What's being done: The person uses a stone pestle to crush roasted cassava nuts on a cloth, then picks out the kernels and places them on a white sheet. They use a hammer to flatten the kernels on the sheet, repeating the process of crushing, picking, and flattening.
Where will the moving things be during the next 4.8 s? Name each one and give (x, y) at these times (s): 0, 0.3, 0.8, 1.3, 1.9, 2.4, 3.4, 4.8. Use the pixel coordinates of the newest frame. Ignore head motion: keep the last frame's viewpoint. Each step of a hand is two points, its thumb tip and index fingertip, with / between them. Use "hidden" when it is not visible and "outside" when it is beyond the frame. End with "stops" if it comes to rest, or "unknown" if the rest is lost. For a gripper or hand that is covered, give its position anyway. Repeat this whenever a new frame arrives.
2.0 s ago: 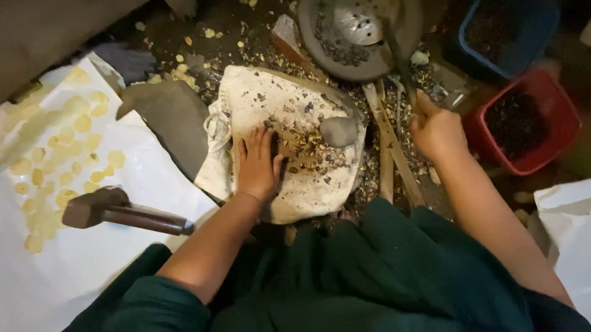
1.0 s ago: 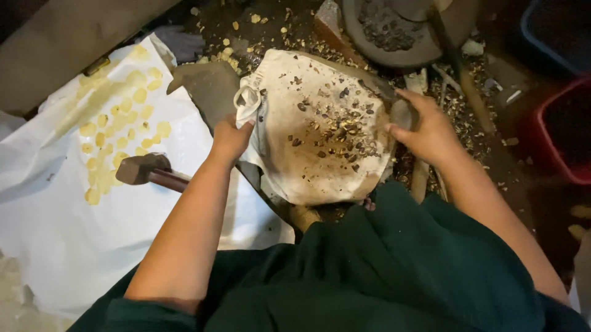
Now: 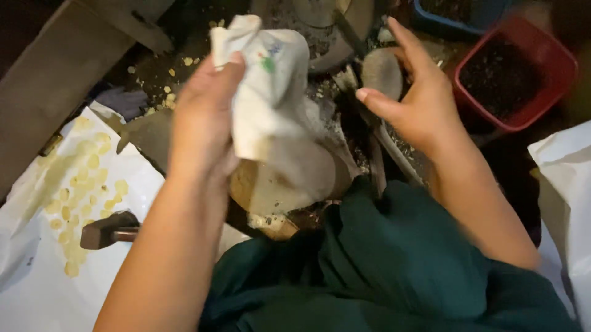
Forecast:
cream cloth bag: (275, 115) (242, 142) (255, 147) stops
round grey stone pestle: (381, 76) (285, 156) (295, 158) (311, 163) (311, 169) stops
perforated metal ladle: (349, 35) (349, 35) (349, 35) (371, 0) (362, 15) (352, 26) (324, 51) (327, 52)
left hand: (234, 62)/(250, 46) (166, 145)/(160, 138) (248, 157)/(241, 144) (314, 182)/(310, 147) (278, 149)/(266, 132) (279, 148)/(265, 132) (273, 149)/(259, 133) (271, 150)/(257, 132)
right hand: (365, 101)/(392, 27) (284, 171)/(274, 137) (374, 87)/(370, 86) (404, 79)/(410, 55) (404, 91)/(410, 70) (403, 85)/(406, 70) (398, 89)/(392, 81) (392, 89)/(385, 81)

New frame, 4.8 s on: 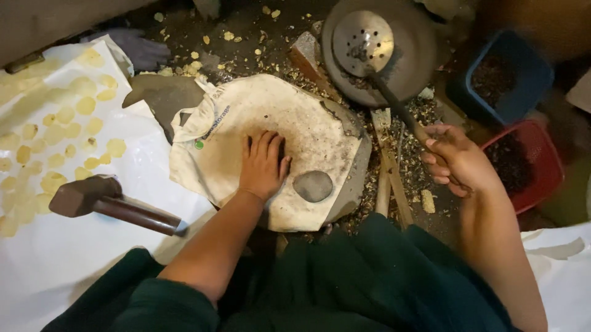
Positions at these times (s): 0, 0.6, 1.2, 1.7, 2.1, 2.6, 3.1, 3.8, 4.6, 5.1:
round grey stone pestle: (313, 186) (313, 186) (313, 186) (317, 190) (336, 165) (324, 150) (324, 152) (309, 148) (298, 145) (305, 145)
left hand: (289, 158)/(280, 136) (290, 159)/(278, 135) (289, 164)/(279, 140) (296, 166)/(295, 159) (289, 166)/(288, 157) (289, 166)/(284, 150) (277, 164)/(278, 157) (280, 162)/(275, 156) (269, 166)/(271, 161) (280, 161)/(272, 152)
right hand: (431, 142)/(422, 131) (436, 148)/(432, 132) (430, 163)/(433, 139) (322, 204)/(313, 178) (327, 175)/(332, 153) (315, 161)/(324, 142) (315, 160)/(325, 143) (302, 156)/(310, 136) (295, 155)/(303, 136) (301, 154)/(306, 134)

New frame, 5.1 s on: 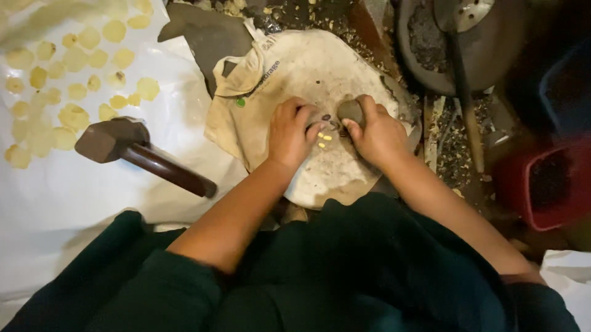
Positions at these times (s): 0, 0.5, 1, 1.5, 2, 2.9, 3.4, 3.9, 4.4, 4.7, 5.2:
round grey stone pestle: (351, 113) (344, 106) (377, 110) (373, 112) (368, 108) (393, 126) stops
handful of yellow kernels: (324, 139) (324, 139) (324, 139) (324, 139) (324, 139) (324, 139) (334, 139) (308, 132) (299, 122) (307, 126) (313, 128)
left hand: (321, 124)/(314, 112) (305, 122)/(309, 119) (313, 115)/(317, 100) (335, 134)/(320, 95) (336, 153)/(327, 99) (324, 113)/(321, 108) (321, 118)/(322, 114) (302, 115)/(309, 124) (300, 102)/(308, 108) (301, 105)/(311, 113) (315, 112)/(323, 110)
right hand: (347, 123)/(359, 101) (340, 115)/(352, 98) (365, 118)/(383, 102) (364, 124)/(380, 101) (360, 123)/(375, 105) (341, 130)/(343, 122) (332, 151)/(328, 133) (325, 123)/(325, 116) (322, 123)/(322, 115) (324, 123)/(330, 113) (444, 43)/(473, 11)

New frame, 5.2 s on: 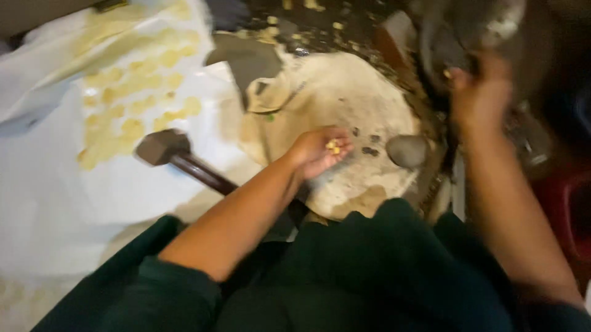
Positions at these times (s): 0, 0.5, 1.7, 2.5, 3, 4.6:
hammer with brown handle: (180, 159) (180, 159) (193, 58) (144, 88) (187, 121) (171, 127)
handful of yellow kernels: (333, 146) (16, 108) hidden hidden hidden hidden
left hand: (336, 134)/(343, 133) (24, 62)/(65, 76) (188, 136)/(188, 129) (185, 132)/(182, 131) (172, 141)/(167, 142) (163, 142)/(160, 144)
right hand: (456, 76)/(481, 48) (222, 167)/(229, 139) (208, 72)/(230, 56) (188, 101)/(202, 94) (210, 130)/(225, 112) (195, 133)/(211, 114)

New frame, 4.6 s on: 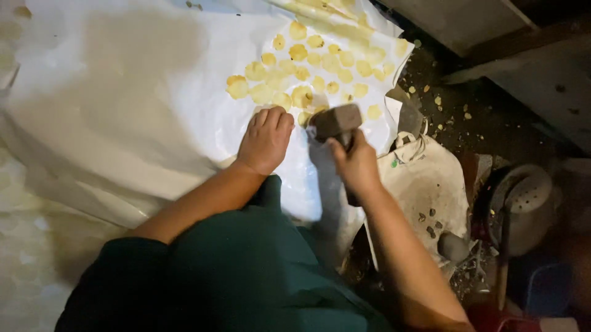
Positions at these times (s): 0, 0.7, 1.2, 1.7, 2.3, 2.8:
hammer with brown handle: (340, 136) (332, 141) (307, 136) (333, 125) (310, 134) (310, 128)
left hand: (294, 125)/(289, 124) (275, 126)/(285, 110) (269, 123)/(269, 100) (260, 119)/(265, 105) stops
right hand: (329, 143)/(347, 136) (322, 147)/(339, 144) (309, 149)/(316, 148) (318, 139)/(337, 134) (305, 141)/(323, 135) (305, 147)/(322, 144)

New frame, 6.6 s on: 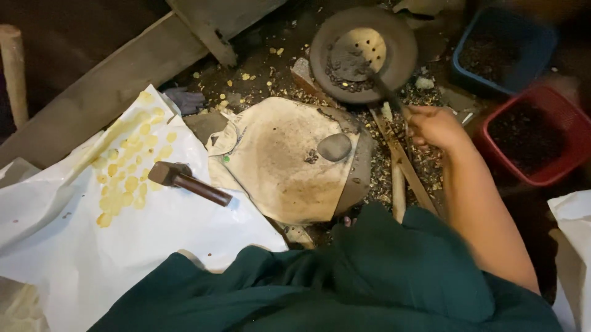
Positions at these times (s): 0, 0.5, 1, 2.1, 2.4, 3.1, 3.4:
perforated metal ladle: (377, 81) (398, 67) (385, 85) (380, 83) (368, 84) (366, 91) (365, 92)
right hand: (414, 118)/(410, 107) (419, 111)/(424, 106) (426, 119)/(433, 114) (433, 125)/(435, 116) (436, 131)/(434, 123) (433, 134)/(432, 123) (434, 137)/(430, 123)

